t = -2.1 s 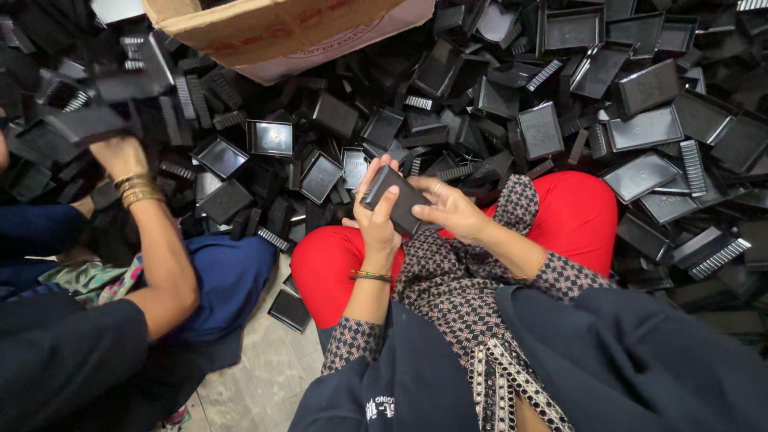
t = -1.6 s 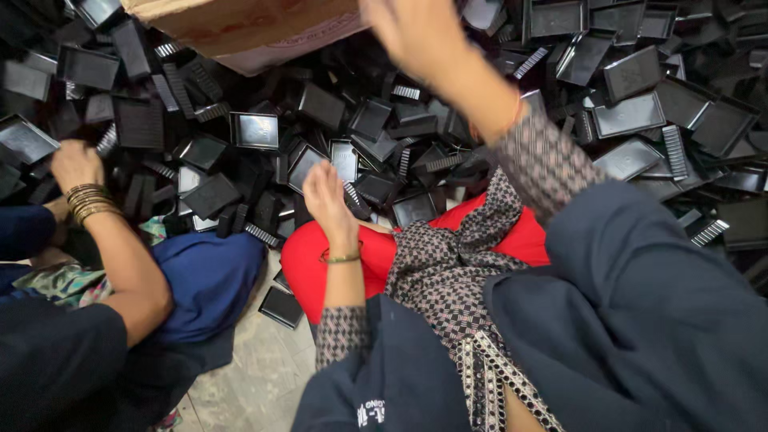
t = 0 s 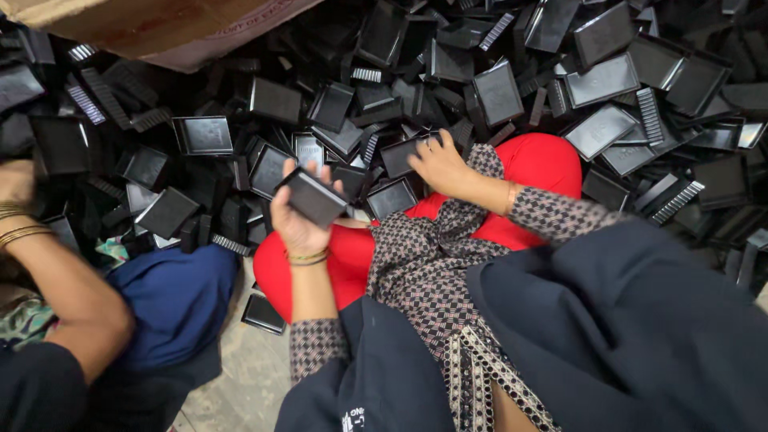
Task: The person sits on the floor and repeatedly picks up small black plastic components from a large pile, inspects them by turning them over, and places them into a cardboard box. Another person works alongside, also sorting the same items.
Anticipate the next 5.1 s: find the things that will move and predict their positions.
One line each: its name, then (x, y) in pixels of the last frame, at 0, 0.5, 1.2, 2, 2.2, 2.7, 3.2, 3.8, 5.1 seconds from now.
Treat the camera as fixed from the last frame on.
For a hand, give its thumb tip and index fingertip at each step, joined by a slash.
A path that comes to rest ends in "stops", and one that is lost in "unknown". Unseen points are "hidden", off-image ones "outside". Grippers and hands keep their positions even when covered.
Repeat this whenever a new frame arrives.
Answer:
black plastic case half: (312, 198) (294, 207) (333, 220) (360, 180) (364, 175) (358, 180) hidden hidden hidden
black plastic case half: hidden hidden (406, 145) (370, 174) (376, 176) (363, 175) hidden hidden hidden
black plastic case half: hidden hidden hidden hidden hidden hidden hidden (305, 139) (318, 179)
left hand: (294, 187)/(293, 160) (266, 200)/(264, 183) (306, 188)/(331, 182) (314, 172)/(337, 139) (363, 166)/(345, 141) (360, 167)/(333, 137) (225, 182)/(228, 178) (274, 140)/(267, 141) (271, 149)/(305, 136)
right hand: (415, 167)/(408, 151) (387, 69)/(391, 22) (394, 156)/(398, 146) (377, 201)/(372, 165) (381, 200)/(378, 161) (381, 184)/(371, 162) (218, 59)/(228, 56) (329, 118)/(339, 112) (322, 167)/(319, 141)

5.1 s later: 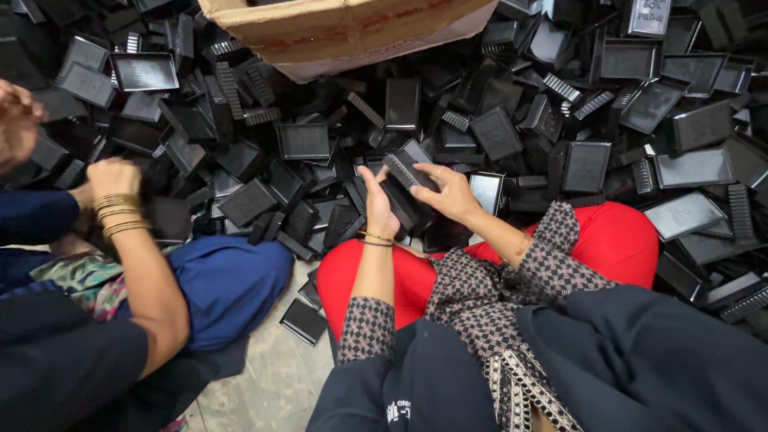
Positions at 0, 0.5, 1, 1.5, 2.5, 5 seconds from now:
black ribbed plastic case half: (408, 173) (411, 191) (405, 200) hidden hidden hidden
left hand: (366, 166)/(398, 161) (360, 169)/(399, 164) (356, 171)/(388, 183) (341, 163)/(373, 161) (399, 152)/(397, 139) (363, 151)/(365, 143)
right hand: (413, 195)/(415, 169) (414, 219)/(413, 194) (416, 222)/(420, 197) (477, 40)/(492, 31) (513, 53)/(526, 17) (465, 14)/outside

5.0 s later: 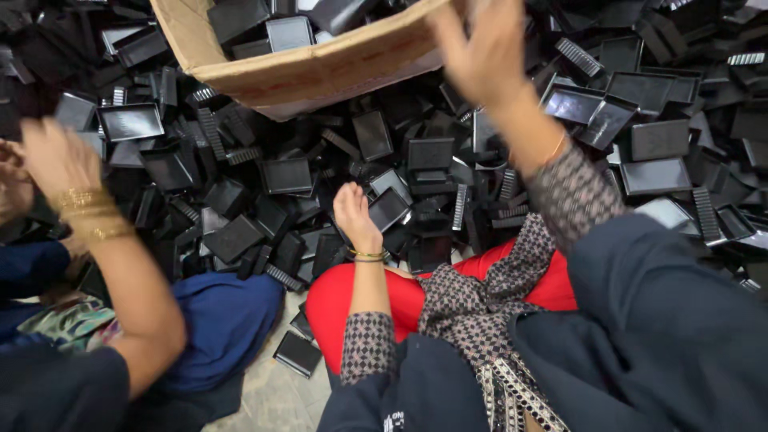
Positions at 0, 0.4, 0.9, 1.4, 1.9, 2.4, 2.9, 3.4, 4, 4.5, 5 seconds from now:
black plastic case half: hidden (409, 178) (398, 189) (387, 201) (387, 201) hidden hidden hidden hidden hidden hidden
black plastic case half: hidden hidden (432, 134) (404, 193) (392, 197) hidden hidden hidden hidden hidden hidden
black ribbed plastic case half: hidden hidden hidden hidden hidden hidden (411, 171) (377, 187) (387, 206) (429, 248) (427, 248)
black plastic case half: hidden hidden hidden hidden hidden hidden hidden (466, 46) (441, 184) (475, 222) (446, 237)
left hand: (340, 182)/(342, 174) (393, 178)/(385, 178) (385, 176)/(379, 167) (349, 183)/(377, 165) (388, 186)/(379, 163) (338, 175)/(353, 166) (393, 184)/(392, 169) (367, 173)/(362, 156) (375, 180)/(374, 174) (427, 215)/(436, 212) (385, 215)/(418, 195)
right hand: (418, 56)/(427, 35) (414, 187)/(417, 174) (437, 147)/(441, 133) (408, 212)/(407, 184) (402, 209)/(396, 191) (420, 33)/(427, 32) (431, 173)/(421, 162) (463, 71)/(450, 24) (437, 214)/(453, 178) (484, 201)/(468, 183) (454, 258)/(449, 218)

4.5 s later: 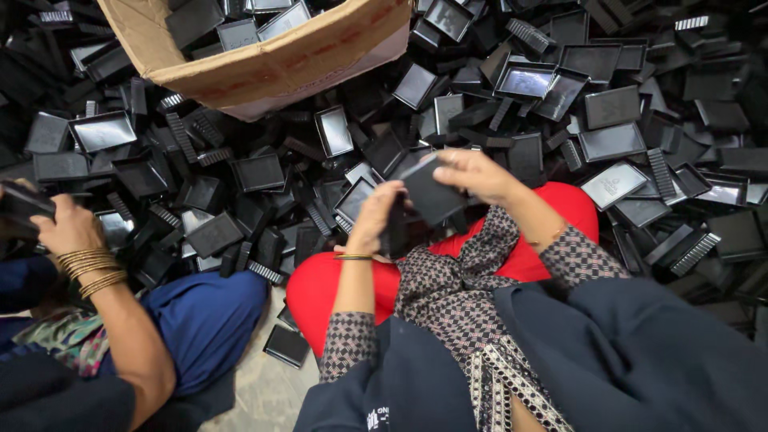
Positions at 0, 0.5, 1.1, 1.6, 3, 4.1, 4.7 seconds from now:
black plastic case half: (432, 192) (406, 208) (399, 207) hidden hidden hidden hidden
left hand: (389, 190)/(398, 187) (347, 192)/(379, 172) (399, 197)/(380, 167) (318, 207)/(320, 194) (386, 190)/(397, 183) (306, 205)/(324, 189) (390, 207)/(389, 203)
right hand: (437, 170)/(423, 155) (413, 226)/(406, 189) (416, 214)/(405, 198) (372, 76)/(377, 65) (420, 219)/(421, 180) unknown

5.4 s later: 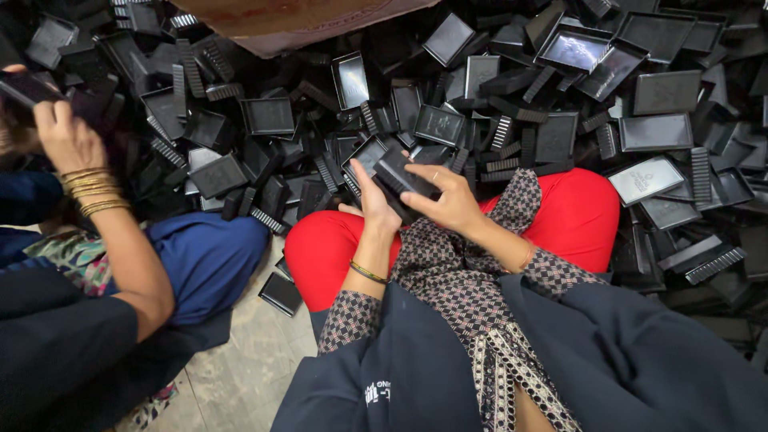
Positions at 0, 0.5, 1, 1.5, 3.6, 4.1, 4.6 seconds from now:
black plastic case half: hidden hidden hidden hidden hidden (411, 186) (416, 206)
left hand: (349, 162)/(388, 149) (354, 162)/(387, 173) (302, 163)/(332, 152) (402, 179)/(400, 147) (328, 157)/(317, 139) (371, 184)/(368, 180) (335, 193)/(337, 192)
right hand: (409, 199)/(413, 168) (414, 222)/(419, 189) unknown

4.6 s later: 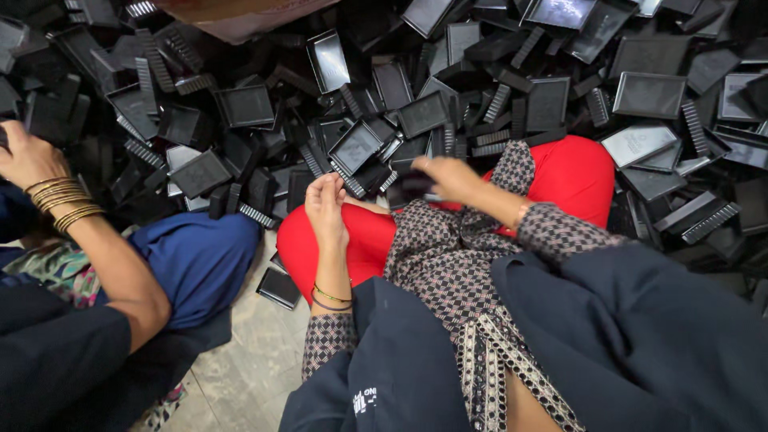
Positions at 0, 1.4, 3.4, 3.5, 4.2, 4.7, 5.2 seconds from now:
black plastic case half: (410, 185) (377, 208) hidden hidden hidden hidden hidden
black plastic case half: hidden hidden hidden hidden (365, 148) (420, 244) (425, 135)
black plastic case half: hidden hidden hidden hidden hidden (532, 164) (502, 134)
left hand: (327, 179)/(328, 177) (358, 167)/(376, 169) unknown
right hand: (433, 186)/(414, 164) (422, 129)/(423, 108) (491, 68)/(505, 55) (493, 66)/(506, 56) (453, 126)/(451, 105) (545, 165)/(557, 136) (497, 166)/(507, 129)

